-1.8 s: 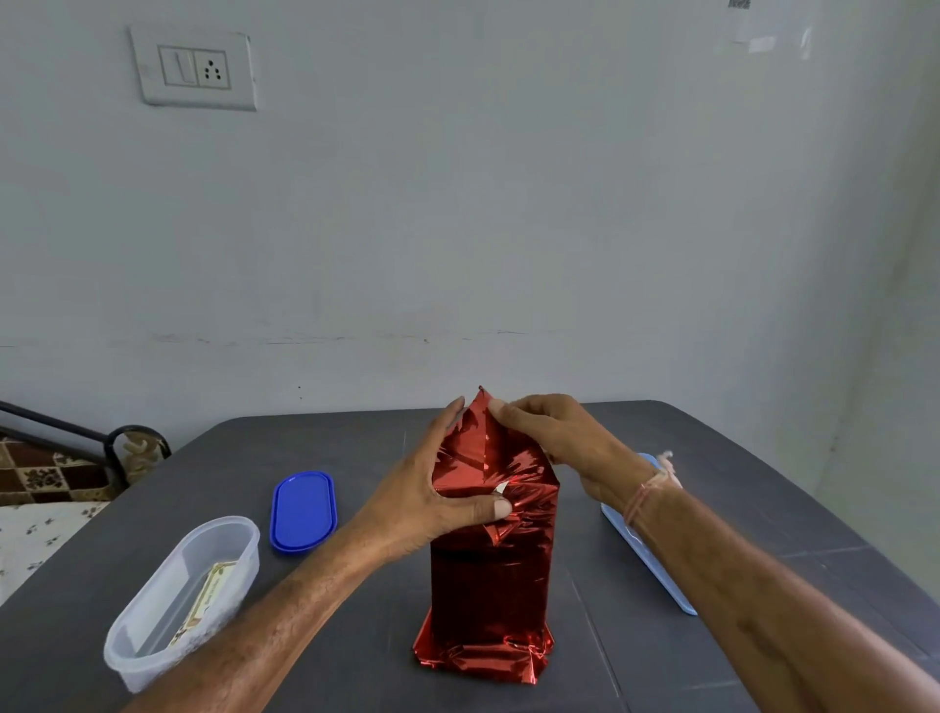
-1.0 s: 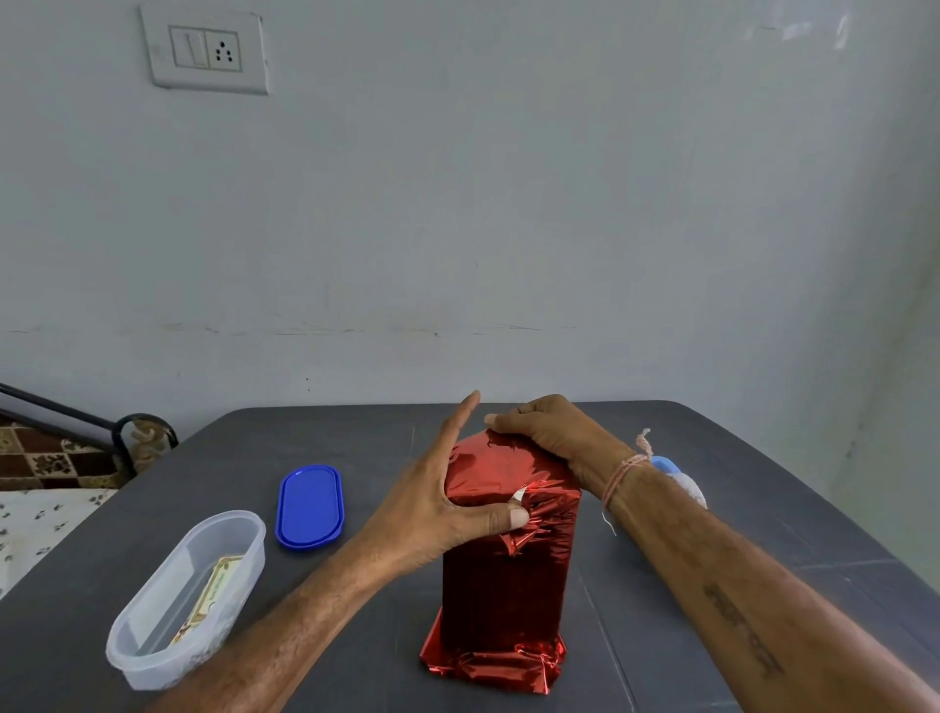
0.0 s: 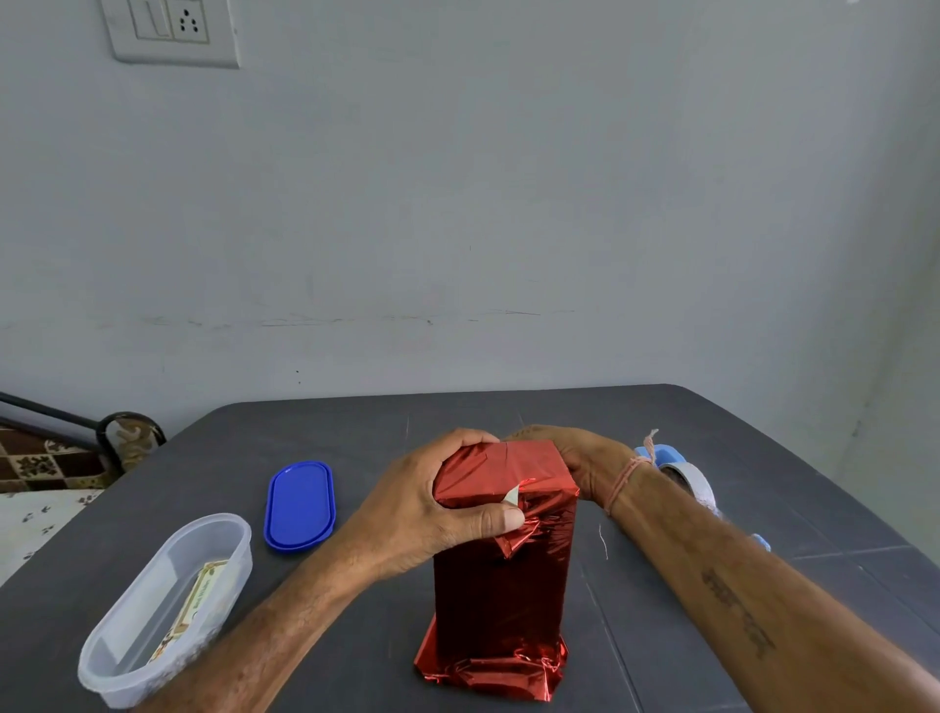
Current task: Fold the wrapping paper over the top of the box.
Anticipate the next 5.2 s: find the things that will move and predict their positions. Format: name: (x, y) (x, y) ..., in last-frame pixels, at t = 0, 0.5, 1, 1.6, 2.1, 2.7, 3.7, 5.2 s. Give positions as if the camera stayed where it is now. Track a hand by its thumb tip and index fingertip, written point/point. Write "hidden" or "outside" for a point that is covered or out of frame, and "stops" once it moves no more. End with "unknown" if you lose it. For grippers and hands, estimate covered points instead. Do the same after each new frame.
light blue tape dispenser: (693, 492) (693, 492) (693, 492) (693, 492) (731, 579) (727, 580) (694, 552) (687, 550)
piece of clear tape: hidden hidden hidden hidden hidden hidden (715, 550) (594, 449)
left hand: (516, 516)/(501, 443) (518, 517)/(496, 452) (519, 516)/(499, 462) stops
right hand: (507, 459)/(510, 468) (509, 463)/(511, 482) (607, 454)/(591, 460) (727, 493)/(724, 500) (731, 524)/(737, 535) (740, 541)/(748, 551) (716, 555)/(714, 564) (604, 450)/(590, 467)

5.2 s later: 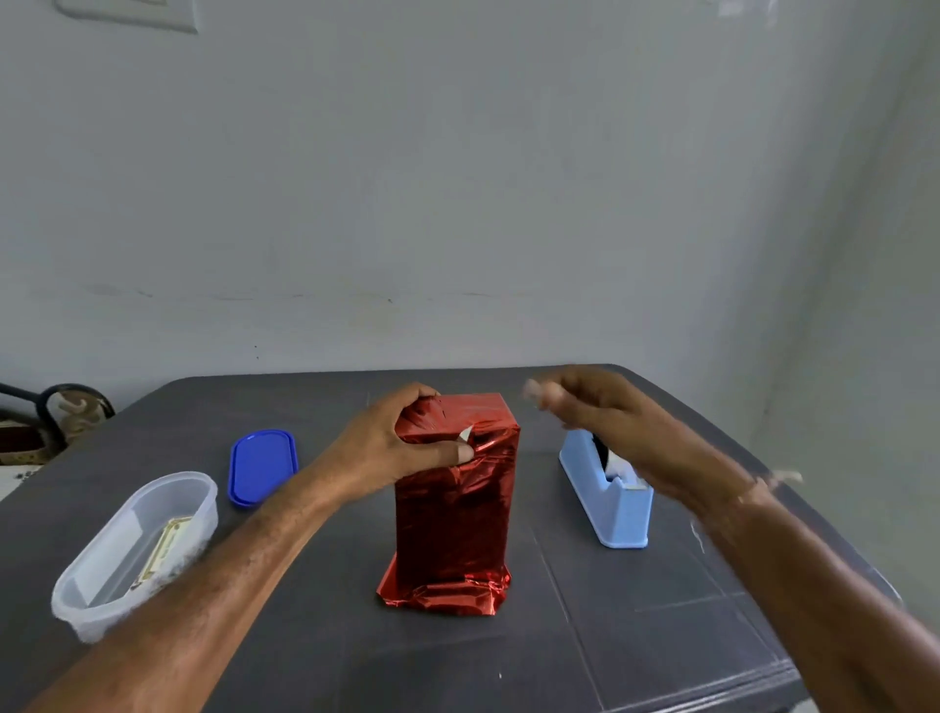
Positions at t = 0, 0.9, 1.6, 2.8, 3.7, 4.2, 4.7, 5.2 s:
piece of clear tape: (532, 391) (443, 400) hidden hidden hidden hidden hidden hidden
left hand: (467, 452)/(450, 409) (468, 453)/(450, 413) (469, 454)/(453, 403) (454, 429)/(426, 354) (468, 408)/(454, 410) (474, 374)/(469, 346) (479, 368)/(467, 363) (457, 374)/(453, 371)
right hand: (539, 390)/(529, 407) (425, 410)/(445, 408) (421, 377)/(458, 363) (494, 404)/(484, 378) (488, 412)/(486, 396) (480, 392)/(480, 400) (474, 379)/(482, 393) (464, 373)/(483, 400)

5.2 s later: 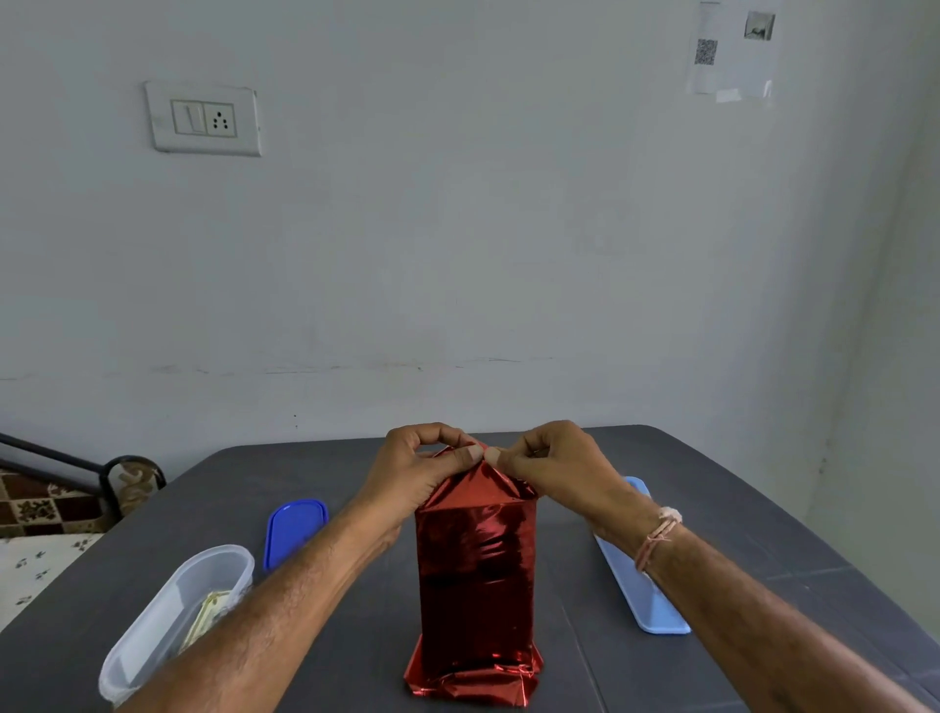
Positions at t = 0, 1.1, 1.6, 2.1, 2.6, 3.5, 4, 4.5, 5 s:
box wrapped in red foil paper: (476, 582) (476, 579) (476, 575) (476, 574) (479, 573) (476, 574) (479, 577) (481, 580) (472, 603)
left hand: (480, 451)/(477, 448) (461, 446)/(445, 444) (478, 480)/(457, 461) (483, 463)/(456, 462) (483, 469)/(469, 481) (479, 439)/(460, 429) (490, 446)/(486, 444) (502, 461)/(499, 440) (497, 466)/(493, 445)
right hand: (486, 451)/(505, 476) (478, 466)/(494, 482) (477, 470)/(489, 471) (489, 453)/(497, 450) (506, 470)/(512, 461) (527, 476)/(518, 477) (547, 482)/(539, 471) (520, 494)/(521, 480) (515, 495)/(507, 485)

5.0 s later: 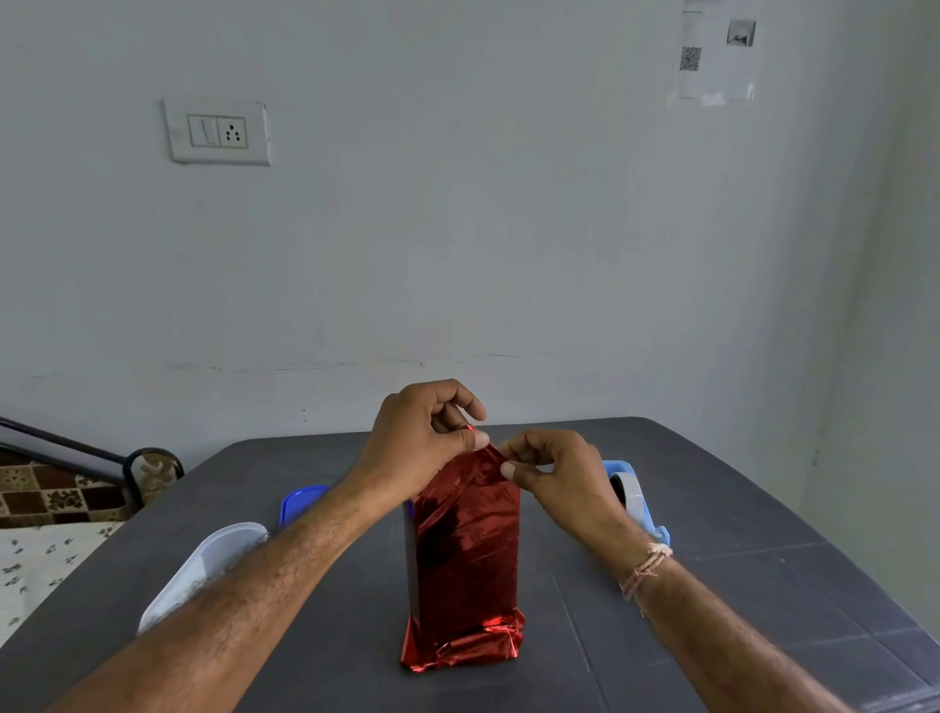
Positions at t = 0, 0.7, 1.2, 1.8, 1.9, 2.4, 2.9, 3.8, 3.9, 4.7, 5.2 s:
left hand: (486, 439)/(482, 420) (468, 435)/(461, 416) (468, 437)/(457, 419) (464, 442)/(456, 425) (464, 442)/(457, 425) (463, 436)/(452, 420) (441, 459)/(431, 474) (444, 465)/(454, 442) (456, 448)/(443, 432) (465, 450)/(450, 448) (464, 449)/(448, 446)
right hand: (504, 467)/(496, 457) (485, 462)/(488, 454) (477, 453)/(483, 454) (478, 447)/(481, 451) (476, 444)/(481, 450) (472, 442)/(477, 450) (473, 444)/(479, 453) (473, 451)/(477, 448) (474, 451)/(477, 448) (502, 441)/(497, 441) (489, 464)/(496, 463)

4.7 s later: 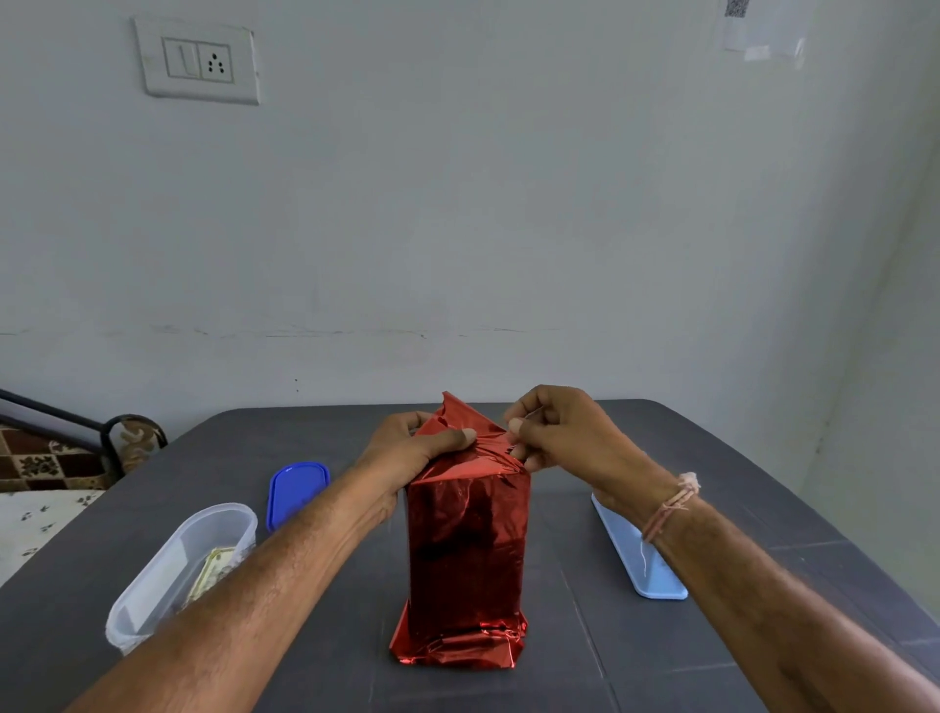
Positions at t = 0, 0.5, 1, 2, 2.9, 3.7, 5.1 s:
light blue tape dispenser: (637, 541) (637, 541) (637, 541) (644, 527) (634, 520) (637, 517) (628, 512)
piece of clear tape: hidden hidden hidden hidden hidden (662, 534) (502, 437)
right hand: (519, 430)/(513, 430) (505, 455)/(511, 454) (537, 461)/(535, 460) (659, 516)/(670, 528) (653, 509)/(657, 521) (663, 541)/(663, 555) (497, 417)/(519, 436)

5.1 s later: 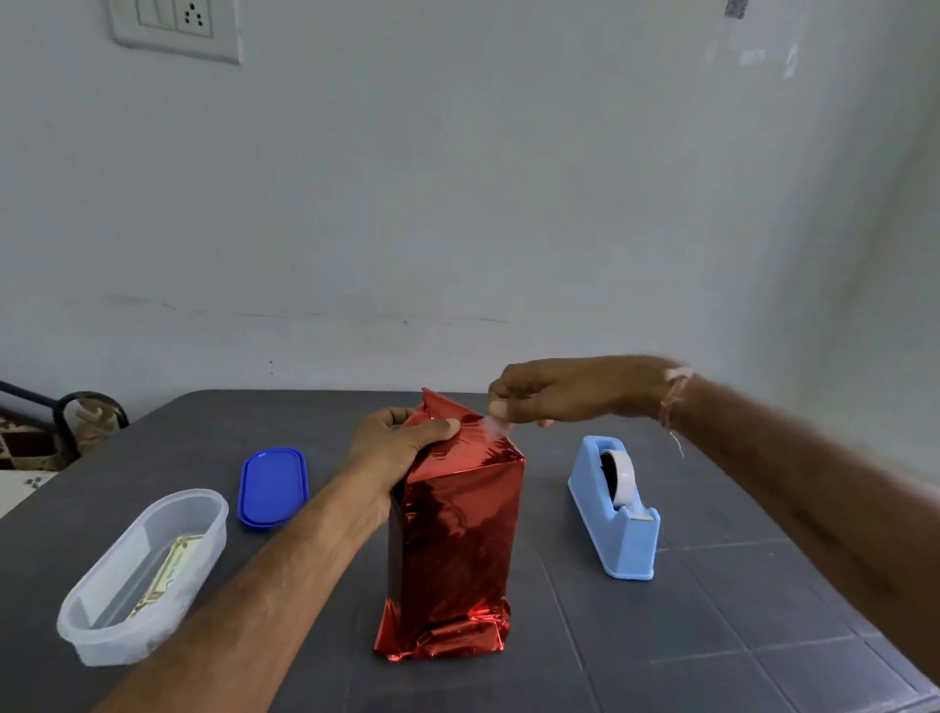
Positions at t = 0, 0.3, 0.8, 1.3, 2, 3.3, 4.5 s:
piece of clear tape: (493, 428) (482, 436) (482, 441) (484, 446) (481, 440) (466, 428) hidden
left hand: (462, 428)/(435, 424) (464, 427)/(433, 422) (465, 424)/(434, 419) (467, 424)/(436, 419) (465, 425)/(434, 421) (444, 427)/(415, 424) (441, 428)/(412, 422)
right hand: (490, 406)/(511, 427) (465, 417)/(481, 431) (468, 442)/(492, 432) (464, 459)/(520, 426) (508, 422)/(514, 436) (495, 428)/(490, 440) (632, 502)/(636, 505)

